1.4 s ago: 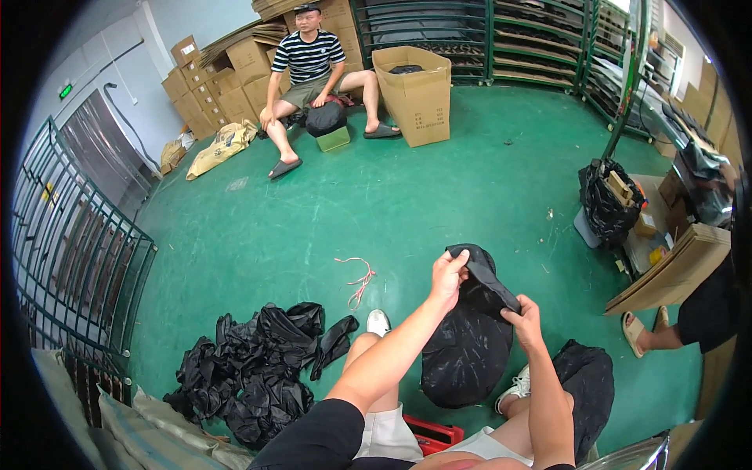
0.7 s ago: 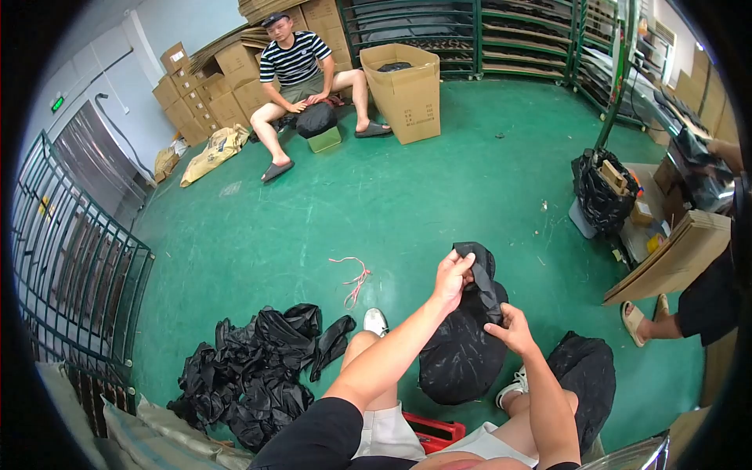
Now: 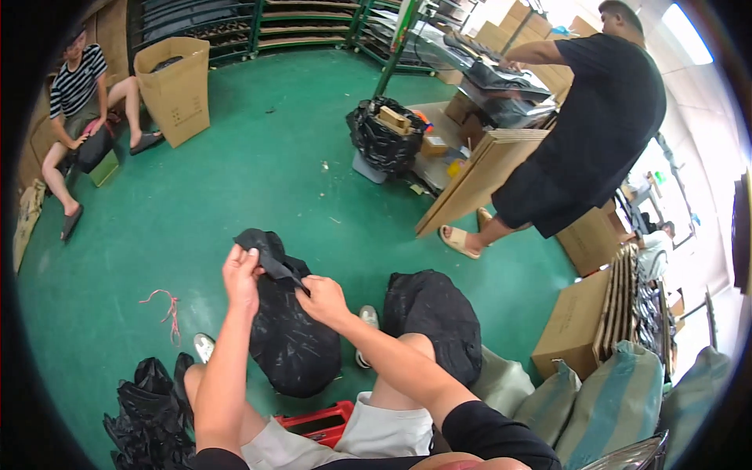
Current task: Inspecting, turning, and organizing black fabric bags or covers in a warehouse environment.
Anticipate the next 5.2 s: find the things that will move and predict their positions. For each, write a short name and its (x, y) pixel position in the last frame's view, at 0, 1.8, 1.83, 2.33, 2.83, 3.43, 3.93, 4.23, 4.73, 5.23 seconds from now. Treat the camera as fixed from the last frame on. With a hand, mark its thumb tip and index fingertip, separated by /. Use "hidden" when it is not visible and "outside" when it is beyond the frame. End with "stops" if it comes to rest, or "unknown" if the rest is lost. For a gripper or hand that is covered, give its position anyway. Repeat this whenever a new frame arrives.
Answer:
black fabric cover: (274, 260) (288, 304) (288, 306) (294, 314) (300, 302) (310, 315) (285, 289) (299, 278) (295, 268) (288, 278)
left hand: (254, 248)/(254, 247) (291, 270)/(299, 284) (289, 272)/(298, 286) (276, 264)/(290, 276) (259, 273)/(264, 268) (302, 315)/(312, 306) (245, 244)/(273, 244) (237, 245)/(257, 238) (226, 247)/(242, 237) (226, 243)/(238, 239)
right hand: (300, 289)/(310, 290) (307, 285)/(305, 265) (307, 287)/(306, 272) (326, 270)/(327, 271) (335, 250)/(328, 253) (330, 264)/(326, 261) (363, 233)/(315, 238) (384, 226)/(329, 227) (378, 224)/(333, 229) (341, 243)/(330, 246)

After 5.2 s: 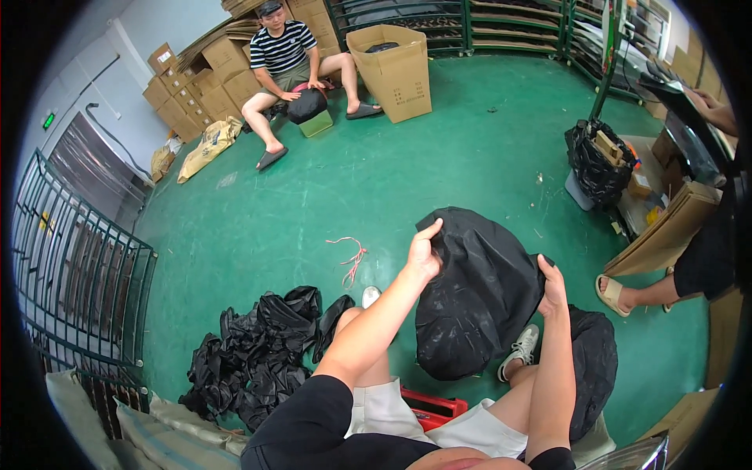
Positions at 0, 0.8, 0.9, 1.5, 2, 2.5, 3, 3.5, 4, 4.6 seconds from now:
black fabric cover: (484, 270) (489, 267) (490, 260) (492, 263) (478, 227) (461, 309) (467, 311) (460, 308) (456, 308) (462, 311)
left hand: (439, 220)/(451, 220) (458, 230)/(462, 219) (451, 240)/(455, 222) (464, 244)/(470, 238) (444, 222)/(448, 220) (432, 308)/(419, 310) (434, 315)/(426, 318) (422, 312)/(423, 322) (404, 299)/(409, 304) (441, 335)/(430, 337)
right hand: (541, 256)/(530, 256) (541, 257)/(540, 235) (539, 252)/(537, 238) (540, 249)/(537, 243) (530, 237)/(526, 229) (491, 327)/(497, 330) (492, 333)/(501, 342) (486, 323)/(490, 328) (475, 330)/(473, 334) (479, 344)/(478, 350)

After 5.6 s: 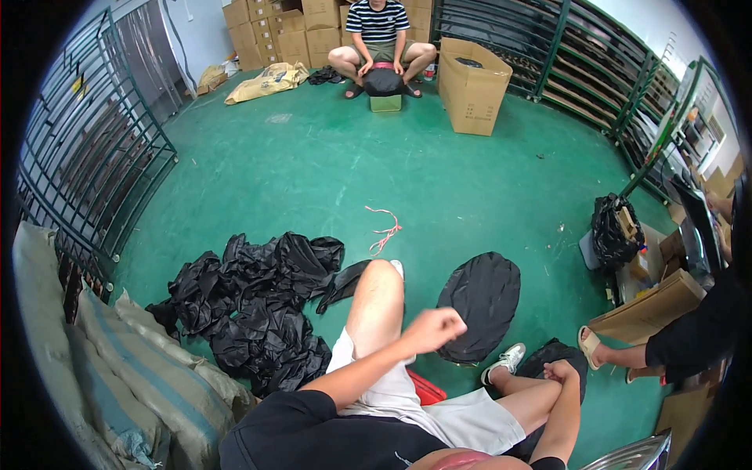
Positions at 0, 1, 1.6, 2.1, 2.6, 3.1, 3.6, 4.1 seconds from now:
black fabric cover: hidden hidden (298, 358) (295, 354) (303, 272) (326, 203) (361, 291) (479, 406)
left hand: (462, 326)/(459, 328) (304, 367)/(298, 367) (286, 351)/(274, 356) (268, 322)/(266, 318) (267, 253)/(270, 251) (302, 180)/(305, 155) (368, 187)/(357, 187) (533, 418)/(528, 413)
right hand: (545, 362)/(544, 370) (554, 372)/(553, 377) (547, 371)/(554, 376) (543, 366)/(553, 369) (544, 365)/(554, 368) (545, 365)/(554, 368) (544, 361)/(551, 365) (510, 340)/(491, 344)

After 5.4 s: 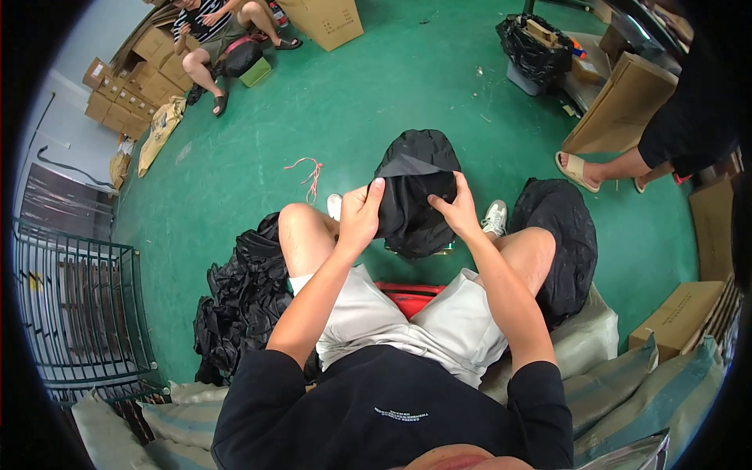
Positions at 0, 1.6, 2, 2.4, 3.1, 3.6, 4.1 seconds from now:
black fabric cover: (414, 206) (433, 215) (468, 214) (461, 221) (445, 180) (401, 209) (398, 190)
left hand: (377, 179)/(373, 209) (439, 264)/(419, 261) (433, 254)/(435, 265) (426, 204)/(409, 171) (417, 202)/(417, 185) (364, 158)/(368, 146) (356, 157)/(378, 164)
right hand: (431, 198)/(443, 173) (466, 178)/(453, 181) (478, 170)/(460, 156) (469, 179)/(442, 167) (471, 170)/(457, 164) (452, 190)/(453, 185) (438, 193)/(442, 181)

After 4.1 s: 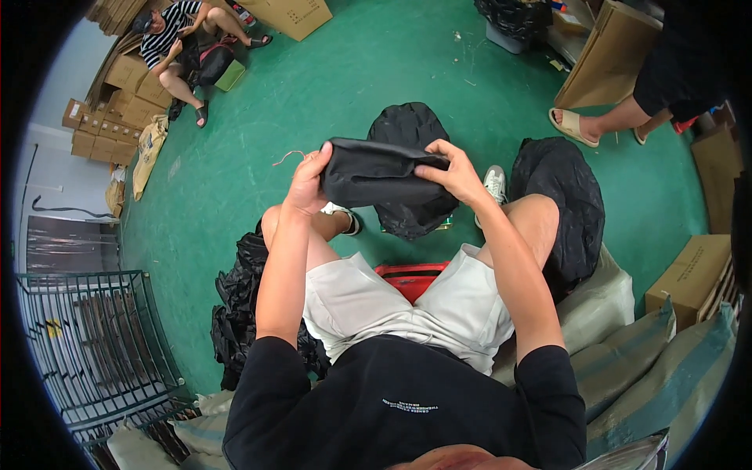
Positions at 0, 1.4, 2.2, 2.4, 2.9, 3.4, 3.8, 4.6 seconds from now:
black fabric cover: (378, 173) (381, 171) (403, 197) (392, 207) (379, 192) (377, 178) (381, 171) (383, 65)
left hand: (326, 146)/(352, 150) (318, 160)/(343, 148) (379, 197)/(379, 173) (376, 197)/(374, 174) (329, 181)/(331, 162) (302, 183)/(320, 178) (321, 173)/(346, 165) (325, 55)/(332, 56)
right hand: (422, 169)/(425, 156) (427, 173)/(413, 149) (442, 144)/(444, 138) (437, 160)/(444, 146) (449, 142)/(440, 140) (468, 128)/(453, 130) (453, 144)/(446, 128) (444, 42)/(437, 41)

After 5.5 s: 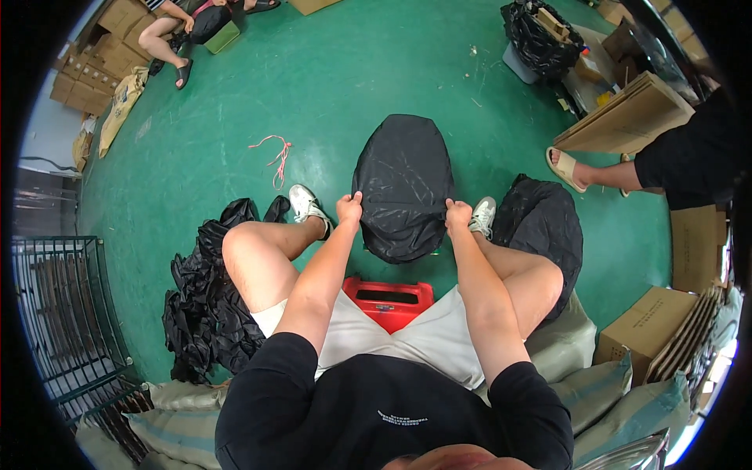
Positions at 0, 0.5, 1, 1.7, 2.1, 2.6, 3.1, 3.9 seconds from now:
left hand: (360, 193)/(358, 200) (374, 217)/(367, 227) (350, 228)/(339, 234) (279, 195)/(274, 199) (279, 192)/(278, 199) (278, 194)/(277, 200) stops
right hand: (448, 198)/(449, 207) (424, 213)/(433, 223) (465, 202)/(475, 209) (526, 220)/(529, 224) (528, 222)/(531, 226) (526, 219)/(529, 224) (526, 218)/(529, 223) (524, 215)/(531, 228)

